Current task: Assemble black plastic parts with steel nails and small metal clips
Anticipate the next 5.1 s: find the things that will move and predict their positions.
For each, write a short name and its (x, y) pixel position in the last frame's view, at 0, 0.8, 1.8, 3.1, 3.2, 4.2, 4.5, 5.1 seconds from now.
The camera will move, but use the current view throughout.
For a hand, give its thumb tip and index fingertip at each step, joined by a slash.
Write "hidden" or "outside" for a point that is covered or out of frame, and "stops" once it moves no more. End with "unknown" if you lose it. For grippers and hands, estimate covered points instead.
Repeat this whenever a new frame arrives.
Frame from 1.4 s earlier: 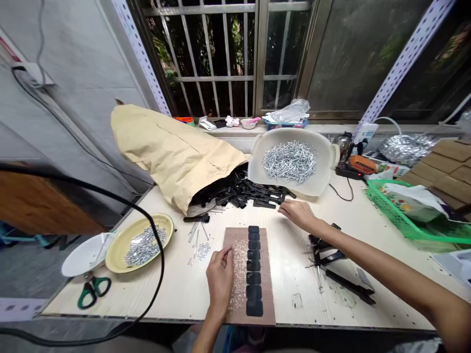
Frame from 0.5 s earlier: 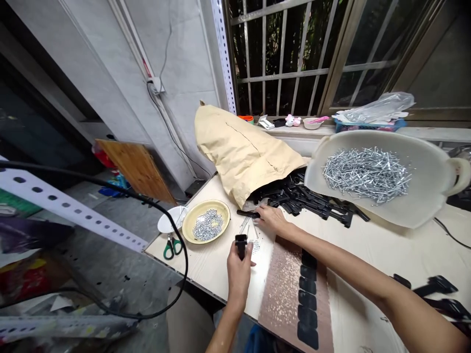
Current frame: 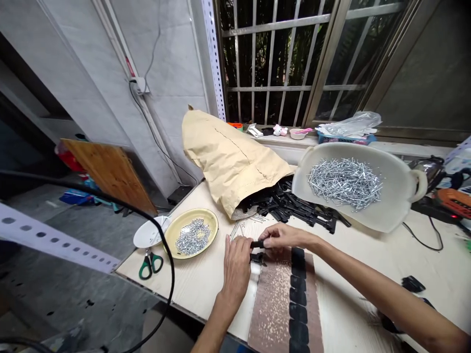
bunch of black plastic parts: (257, 257) (240, 239) (230, 246) (203, 277) (201, 278) (214, 275) (210, 275) (222, 269)
steel nail: hidden hidden hidden hidden hidden hidden (248, 234) (243, 251)
left hand: (246, 252)/(255, 239) (252, 237)/(250, 236) (247, 243)/(243, 241) (225, 273)/(218, 263) (224, 274)/(217, 264) (236, 273)/(230, 263) (232, 274)/(227, 265) (236, 272)/(230, 261)
right hand: (264, 238)/(261, 239) (262, 202)/(259, 198) (247, 204)/(249, 204) (235, 237)/(245, 240) (234, 246)/(243, 244) (256, 227)/(257, 227) (254, 234)/(254, 237) (251, 245)/(254, 248)

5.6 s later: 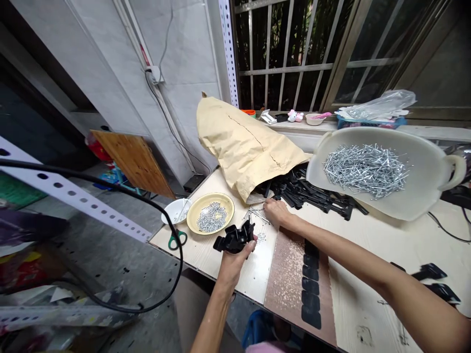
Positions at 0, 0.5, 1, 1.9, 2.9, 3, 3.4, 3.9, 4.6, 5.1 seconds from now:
bunch of black plastic parts: (235, 238) (238, 234) (238, 229) (251, 231) (244, 228) (250, 229) (249, 232) (247, 229) (246, 229) (243, 228)
left hand: (253, 241)/(252, 233) (253, 237)/(247, 229) (255, 238)/(250, 229) (256, 237)/(253, 233) (261, 237)/(256, 232) (266, 237)/(261, 235) (261, 240)/(258, 239) (263, 238)/(260, 231) (263, 236)/(259, 228) (255, 233)/(250, 227)
right hand: (268, 206)/(268, 209) (268, 207)/(266, 208) (256, 218)/(254, 210) (263, 214)/(264, 215) (267, 202)/(267, 203) (265, 211)/(266, 211) (255, 223)/(263, 225) (254, 204)/(252, 203) (251, 224)/(250, 222) (263, 216)/(267, 219)

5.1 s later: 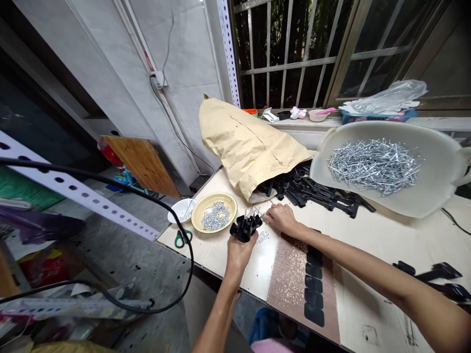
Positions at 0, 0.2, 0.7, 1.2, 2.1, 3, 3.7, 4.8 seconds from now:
bunch of black plastic parts: (245, 227) (241, 226) (255, 225) (259, 226) (282, 208) (276, 201) (277, 201) (256, 206)
left hand: (257, 231)/(252, 226) (258, 233)/(254, 232) (264, 235)/(262, 233) (266, 236)/(264, 234) (293, 219)/(291, 214) (283, 204)/(280, 195) (290, 207)/(286, 196) (272, 206)/(265, 203)
right hand: (266, 214)/(270, 217) (270, 212)/(271, 214) (260, 208)/(259, 207) (256, 220)/(261, 217) (290, 208)/(284, 196) (284, 201)/(281, 192) (293, 190)/(281, 195) (303, 197)/(302, 188)

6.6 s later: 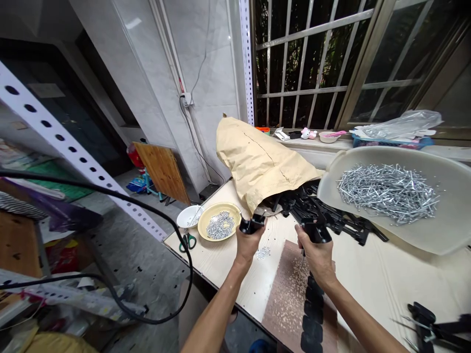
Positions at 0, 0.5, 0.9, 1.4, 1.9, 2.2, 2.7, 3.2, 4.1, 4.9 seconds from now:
bunch of black plastic parts: (252, 225) (253, 224) (246, 218) (256, 218) (262, 228) (251, 235) (282, 257) (284, 252) (320, 270) hidden
small bunch of black plastic parts with nails: (316, 231) (314, 231) (319, 222) (299, 220) (302, 230) stops
left hand: (268, 223)/(260, 226) (269, 221)/(264, 228) (261, 216)/(259, 219) (271, 220)/(268, 221) (278, 229)/(273, 231) (272, 230)/(265, 235) (299, 252)/(297, 253) (291, 249)/(291, 246) (310, 274)/(320, 245) (271, 246)/(272, 251)
right hand: (298, 225)/(306, 237) (296, 226)/(303, 236) (304, 216)/(307, 227) (300, 206)/(296, 207) (306, 215)/(320, 208) (342, 199)/(335, 183) (270, 239)/(255, 220) (309, 206)/(283, 195) unknown

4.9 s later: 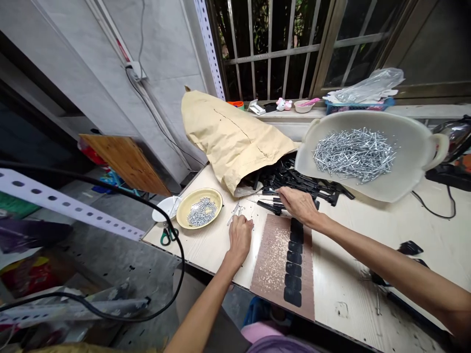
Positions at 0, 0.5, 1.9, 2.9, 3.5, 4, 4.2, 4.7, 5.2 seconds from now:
black plastic part with nail: (303, 202) (296, 227) (310, 228) (311, 234) (342, 234) (342, 233) (339, 252) (338, 253) hidden
left hand: (252, 224)/(253, 229) (257, 218)/(257, 220) (269, 223)/(270, 222) (276, 225)/(274, 224) (283, 230)/(277, 218) (281, 230)/(276, 220) (281, 230)/(276, 221) (280, 228)/(273, 218) (277, 231)/(276, 224)
right hand: (282, 195)/(276, 191) (274, 223)/(264, 218) (282, 225)/(283, 227) (282, 226)/(284, 230) (316, 225)/(314, 226) (315, 244)/(312, 251) (313, 249)/(311, 255) (315, 257)/(308, 262) (309, 220)/(309, 222)

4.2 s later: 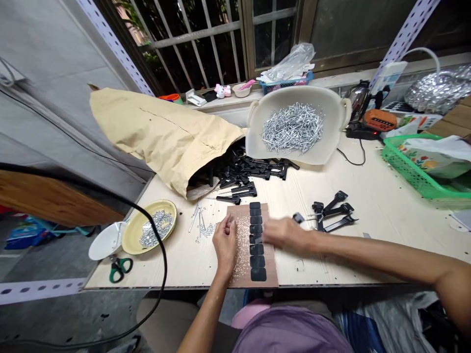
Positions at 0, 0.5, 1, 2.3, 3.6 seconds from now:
black plastic part with nail: hidden hidden (225, 201) (242, 214) (256, 213)
left hand: (235, 223)/(231, 215) (236, 220)/(230, 213) (233, 224)/(233, 217) (205, 218)/(207, 218) (220, 217)/(222, 214)
right hand: (265, 230)/(267, 235) (266, 237)/(263, 243) (257, 205)/(259, 206) (220, 220)/(213, 217) (232, 216)/(234, 217)

